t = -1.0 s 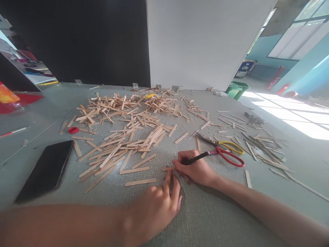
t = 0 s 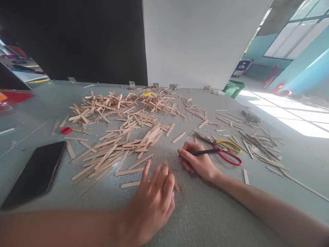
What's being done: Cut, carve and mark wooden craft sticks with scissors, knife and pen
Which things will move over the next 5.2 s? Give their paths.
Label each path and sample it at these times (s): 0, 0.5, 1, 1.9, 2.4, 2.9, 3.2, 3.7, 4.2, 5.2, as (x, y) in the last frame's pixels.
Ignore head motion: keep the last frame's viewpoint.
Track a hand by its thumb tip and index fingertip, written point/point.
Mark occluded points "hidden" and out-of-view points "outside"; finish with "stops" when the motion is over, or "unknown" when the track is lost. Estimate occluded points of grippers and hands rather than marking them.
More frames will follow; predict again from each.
black pen: (203, 152) (204, 156) (204, 157) (201, 157) (197, 161) stops
wooden craft stick: (173, 180) (173, 174) (173, 172) (174, 174) stops
left hand: (169, 189)/(174, 180) (175, 186)/(174, 162) (176, 183)/(169, 158) (175, 188)/(172, 162) (176, 189)/(173, 164) stops
right hand: (176, 149)/(183, 159) (175, 155)/(184, 161) (174, 157)/(184, 162) (172, 162)/(184, 168) (171, 163)/(183, 171) (171, 165)/(183, 172) (172, 164)/(183, 171) (172, 164)/(182, 171) (173, 165)/(183, 172) (173, 167)/(183, 174)

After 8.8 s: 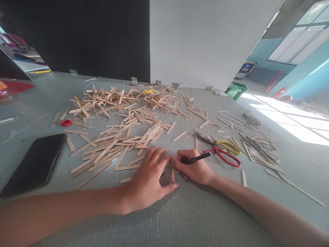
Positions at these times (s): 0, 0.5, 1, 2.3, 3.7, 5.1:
black pen: (196, 158) (196, 159) (196, 158) (196, 158) (209, 152) (206, 152)
wooden craft stick: (173, 173) (173, 173) (173, 173) (173, 173) (173, 173) (150, 122)
left hand: (175, 184)/(172, 163) (176, 185)/(174, 163) (175, 185)/(174, 163) (175, 184)/(174, 164) (162, 174)/(165, 178) (167, 134)/(158, 139)
right hand: (171, 161)/(182, 169) (171, 161)/(181, 168) (172, 161)/(182, 169) (172, 161)/(182, 168) (185, 141)/(191, 155) (180, 143)/(187, 156)

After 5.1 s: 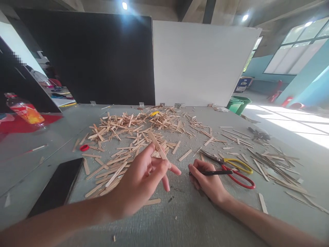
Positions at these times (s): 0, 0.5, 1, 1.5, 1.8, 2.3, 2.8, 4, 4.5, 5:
black pen: (213, 173) (212, 174) (212, 174) (213, 174) (188, 154) (173, 160) stops
wooden craft stick: (158, 147) (145, 146) (146, 146) (165, 161) (179, 199) (183, 211) (182, 206) (187, 202) stops
scissors with red and yellow handles: (227, 165) (227, 165) (227, 165) (227, 165) (227, 165) (227, 165) hidden (221, 158) stops
slim red craft knife: (219, 170) (219, 170) (219, 170) (219, 170) (219, 170) hidden hidden (192, 166) (188, 159) (192, 162)
left hand: (172, 157)/(166, 162) (164, 146)/(156, 150) (163, 147)/(156, 151) (176, 165)/(173, 175) (185, 197)/(177, 217) (172, 209)/(180, 209) (176, 220)/(184, 213) (181, 224)/(189, 208) (183, 226)/(188, 208) (186, 228)/(188, 207)
right hand: (187, 164)/(195, 177) (186, 165)/(194, 179) (186, 166)/(194, 179) (185, 165)/(190, 174) (191, 166)/(187, 152) (202, 167)/(193, 169) unknown

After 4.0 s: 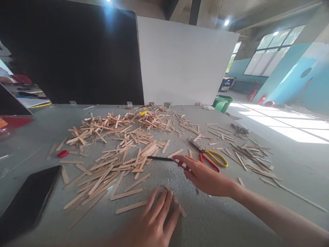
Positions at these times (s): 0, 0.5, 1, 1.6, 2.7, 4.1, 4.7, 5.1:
slim red craft knife: (180, 164) (177, 158) (180, 161) stops
left hand: (171, 223)/(178, 206) (172, 225)/(177, 206) (174, 226)/(177, 205) (172, 225)/(177, 205) (178, 230)/(178, 206) (176, 228)/(178, 204) stops
right hand: (187, 169)/(173, 159) (181, 173)/(172, 172) (181, 193)/(174, 186) (185, 193)/(172, 178) (189, 193)/(172, 177) stops

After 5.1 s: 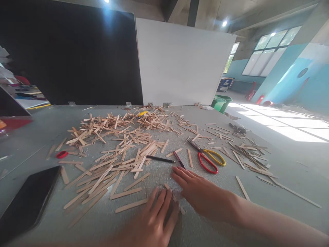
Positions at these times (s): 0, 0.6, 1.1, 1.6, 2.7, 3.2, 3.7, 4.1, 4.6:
star-shaped cluster of craft sticks: hidden hidden hidden hidden hidden hidden hidden (157, 123) (176, 133)
left hand: (173, 225)/(177, 203) (175, 222)/(177, 203) (176, 222)/(177, 203) (161, 208)/(166, 196) (134, 149)/(133, 143) (129, 145)/(129, 139) (152, 141)/(149, 135) (164, 129)/(162, 124) (179, 138)/(178, 133)
right hand: (188, 192)/(171, 176) (186, 192)/(171, 176) (186, 192)/(171, 176) (188, 195)/(172, 185) (188, 228)/(171, 221) (183, 219)/(171, 220) (179, 217)/(171, 224) (179, 215)/(169, 217) (179, 217)/(168, 218)

